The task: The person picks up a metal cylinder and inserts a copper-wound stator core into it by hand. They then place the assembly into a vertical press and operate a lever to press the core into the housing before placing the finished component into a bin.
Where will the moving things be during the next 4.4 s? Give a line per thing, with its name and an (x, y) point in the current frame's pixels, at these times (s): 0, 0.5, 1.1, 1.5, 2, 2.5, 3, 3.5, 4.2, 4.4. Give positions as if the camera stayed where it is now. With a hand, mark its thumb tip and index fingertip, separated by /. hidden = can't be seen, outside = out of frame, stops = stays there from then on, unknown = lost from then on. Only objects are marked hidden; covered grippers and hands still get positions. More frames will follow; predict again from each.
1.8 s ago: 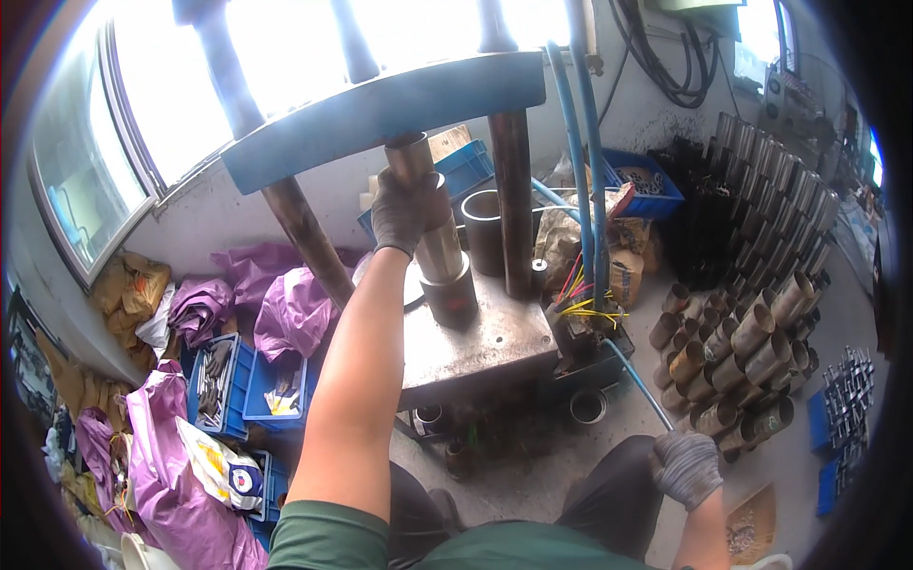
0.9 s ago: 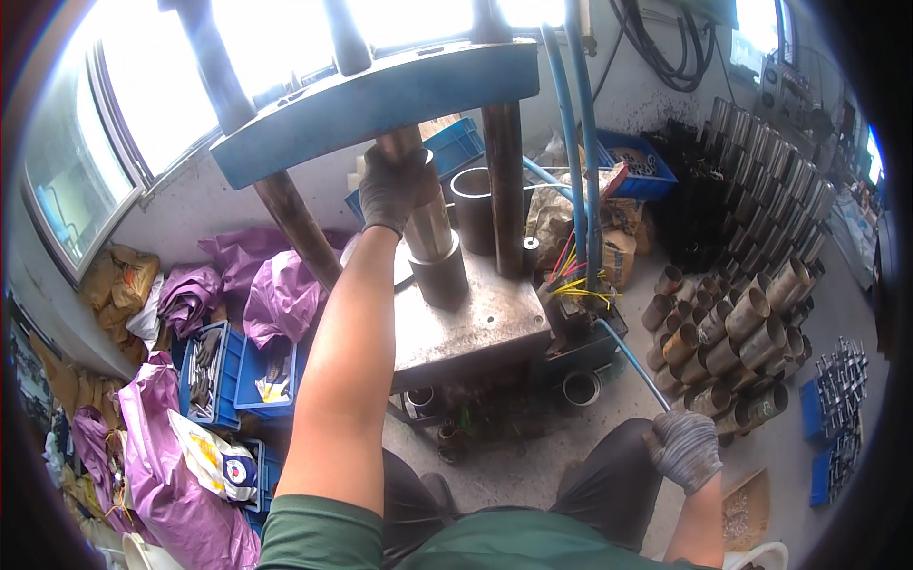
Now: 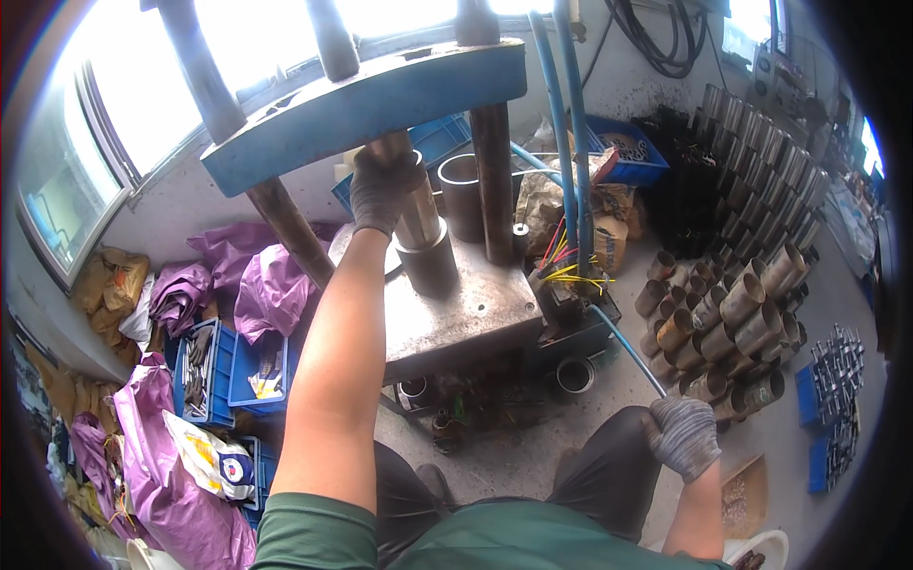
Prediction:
steel motor housing with sticker: (417, 215) (420, 215) (414, 214) (419, 211) (414, 208) (411, 187) (376, 304) (365, 291) (465, 340) (470, 334)
small thin steel tube: (389, 147) (394, 155) (400, 170) (405, 181) (409, 193) (389, 244) (369, 299) (367, 303) stops
blue lever with ball knob: (632, 356) (632, 355) (630, 353) (637, 259) (627, 256) (622, 260) (635, 315) (651, 331) stops
left hand: (421, 163)/(388, 156) (425, 166)/(383, 162) (411, 180)/(376, 167) (424, 186)/(403, 181) (423, 200)/(407, 198) (423, 181)/(404, 171) (392, 303)/(375, 312) (390, 299)/(370, 300) (423, 322)/(442, 300) (435, 321)/(464, 309)
right hand: (644, 421)/(658, 420) (641, 423)/(658, 423) (639, 421)/(657, 420) (615, 184)/(632, 179) (622, 165)/(634, 163) (629, 170)/(631, 165) (673, 316)/(668, 298) (569, 400)/(560, 373) (515, 338)/(471, 346) (504, 346)/(484, 336)

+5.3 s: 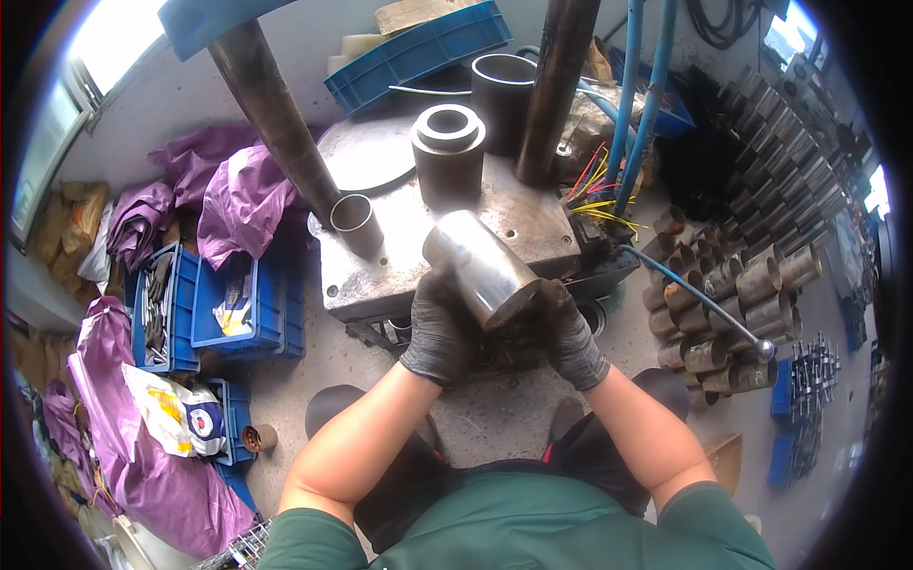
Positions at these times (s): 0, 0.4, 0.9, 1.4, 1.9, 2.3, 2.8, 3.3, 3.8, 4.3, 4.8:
steel motor housing with sticker: (481, 268) (510, 270) (516, 271) (588, 305) (650, 341) (753, 316) (807, 306) (796, 296) (834, 308) stops
narrow thick-walled steel cylinder: (447, 124) (447, 124) (447, 124) (447, 124) (447, 124) (447, 124) (447, 124) (447, 124) (447, 124) (449, 126) (484, 149)
left hand: (450, 259)/(483, 245) (461, 268)/(492, 253) (514, 307)/(475, 238) (526, 331)/(502, 256) (509, 333)/(519, 287) (506, 329)/(508, 320) (492, 337)/(494, 330) (487, 364)/(485, 355) (509, 306)/(508, 294) (465, 242)/(455, 234) (413, 216)/(402, 213)
right hand: (559, 279)/(515, 288) (553, 284)/(509, 284) (525, 331)/(530, 269) (573, 311)/(537, 272) (572, 316)/(555, 287) (754, 314)/(751, 307) (815, 310)/(808, 313) (817, 298)/(806, 304) (703, 325)/(695, 333) (437, 163)/(441, 115) (448, 184)/(463, 125)

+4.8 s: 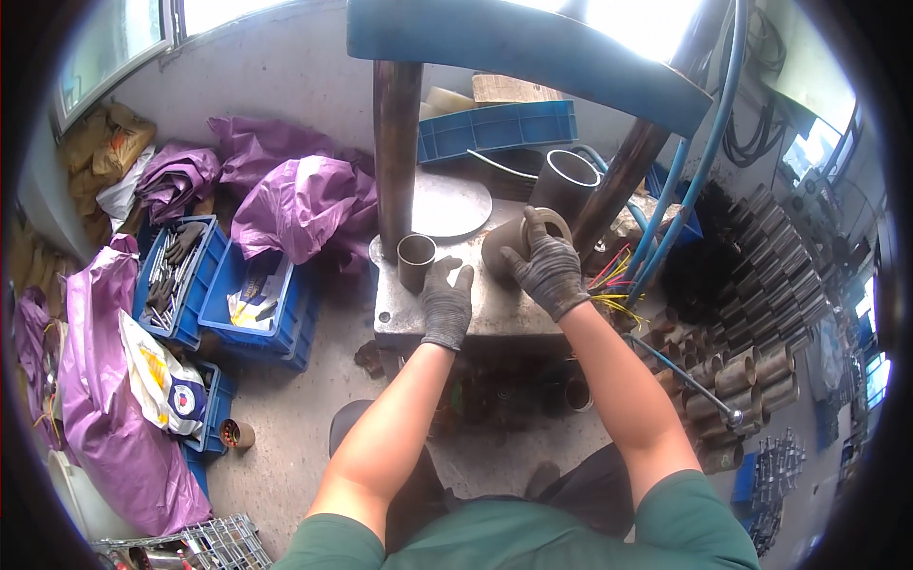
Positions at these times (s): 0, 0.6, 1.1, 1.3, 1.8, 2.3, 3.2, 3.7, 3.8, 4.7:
wide thick-walled steel cylinder: (519, 245) (555, 301) (545, 292) (541, 292) (552, 297) (566, 286) (498, 252) (509, 253) stops
narrow thick-walled steel cylinder: (546, 231) hidden hidden hidden (575, 326) (594, 333) (591, 300) (583, 288) stops
copper-wound stator core: hidden (497, 246) (505, 245) (495, 293) (494, 319) (494, 319) (494, 319) (471, 308) (470, 308) (556, 350)
left hand: (468, 271)/(457, 265) (504, 293)/(498, 268) (506, 265)/(498, 242) (493, 305)/(480, 286) (535, 314)/(546, 282) (596, 295)/(592, 277) (465, 219)/(450, 202) (436, 315)/(425, 303) (438, 317)/(431, 305) (523, 355)/(535, 335)
right hand: (510, 252)/(534, 206) (577, 308)/(590, 281) (557, 299)/(582, 280) (551, 297)/(575, 279) (593, 298)/(588, 290) (620, 319)/(608, 321) (582, 316)/(592, 277) (601, 298)/(607, 276) (604, 300)/(608, 283) (559, 362)/(551, 343)

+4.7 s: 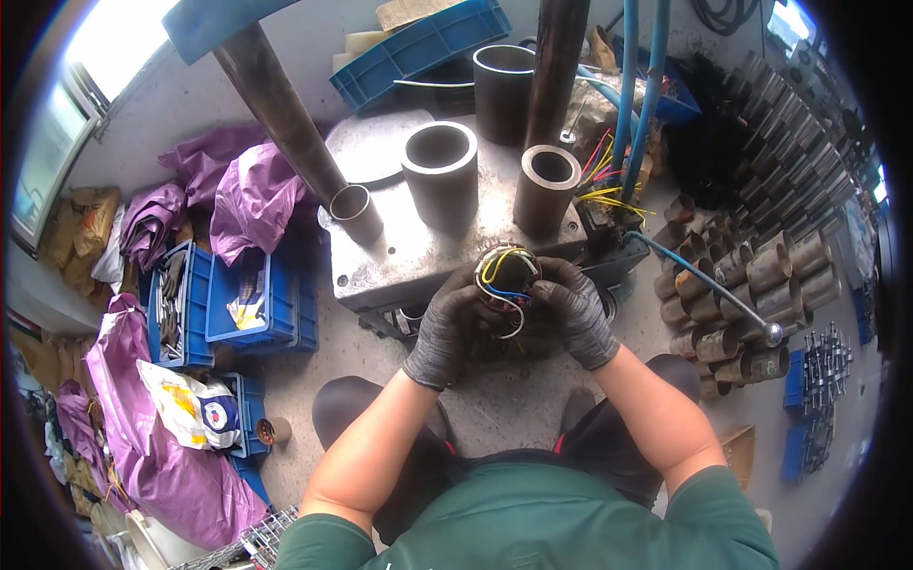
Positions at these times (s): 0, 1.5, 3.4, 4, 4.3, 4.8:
copper-wound stator core: (506, 279) (510, 288) (809, 436) (715, 561) hidden hidden
left hand: (480, 289)/(501, 260) (501, 284)/(500, 254) (520, 372)/(529, 326) (513, 378)/(525, 340) (517, 379)/(526, 342) (488, 296)/(478, 281)
right hand: (536, 286)/(526, 264) (525, 300)/(538, 265) (805, 440)/(810, 446) (717, 566)/outside (754, 537)/(753, 543) (672, 369)/(670, 366)

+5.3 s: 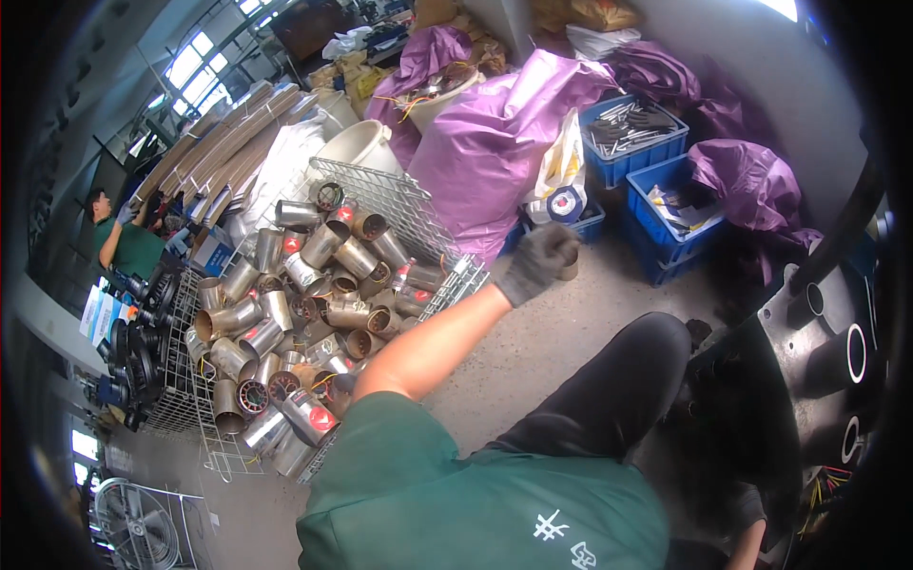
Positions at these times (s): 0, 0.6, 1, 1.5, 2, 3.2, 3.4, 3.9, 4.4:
steel motor housing with wired stator: (425, 276) (425, 276) (425, 276) (412, 275) (416, 279) (823, 434) (795, 476) (800, 479) hidden
left hand: (577, 245)/(574, 242) (341, 300)/(330, 298) (395, 320)/(392, 297) (442, 304)/(444, 294) (441, 296)/(435, 289) (775, 423)/(781, 395) (768, 474)/(780, 449) (766, 454)/(780, 433) (721, 500)/(731, 480)
right hand: (733, 492)/(734, 486) (733, 509)/(732, 493) (733, 520)/(735, 502) (734, 517)/(734, 515) (726, 518)/(726, 515) (789, 476)/(764, 437) (794, 504)/(782, 458) (801, 508)/(810, 491) unknown

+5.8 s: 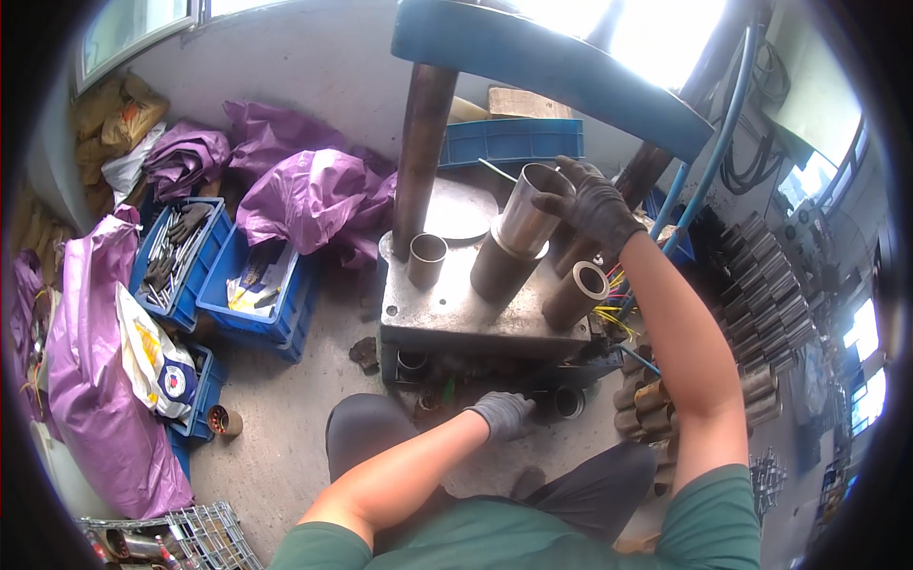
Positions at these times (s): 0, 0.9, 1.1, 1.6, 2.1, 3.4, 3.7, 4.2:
narrow thick-walled steel cylinder: (576, 295) (564, 288) (576, 294) (545, 318) (546, 158) (565, 166) stops
small thin steel tube: (427, 261) (427, 261) (427, 261) (427, 261) hidden (401, 227) (403, 249) (456, 188)
blue lever with ball knob: (642, 361) (669, 363) (672, 366) (674, 364) (681, 333) (666, 362) (663, 368) (654, 371)
left hand: (528, 433)/(525, 409) (578, 308)/(561, 264) (592, 301)/(582, 284) (546, 322)/(524, 276) (557, 169)/(532, 130) (455, 233)/(416, 206) (426, 261)/(381, 243) (429, 180)/(440, 169)
right hand: (544, 201)/(559, 165) (705, 368)/(708, 362) (695, 365)/(706, 363) (706, 359)/(708, 355) (712, 276)/(714, 280) (706, 365)/(712, 346) (689, 389)/(693, 356) (667, 408)/(667, 390)

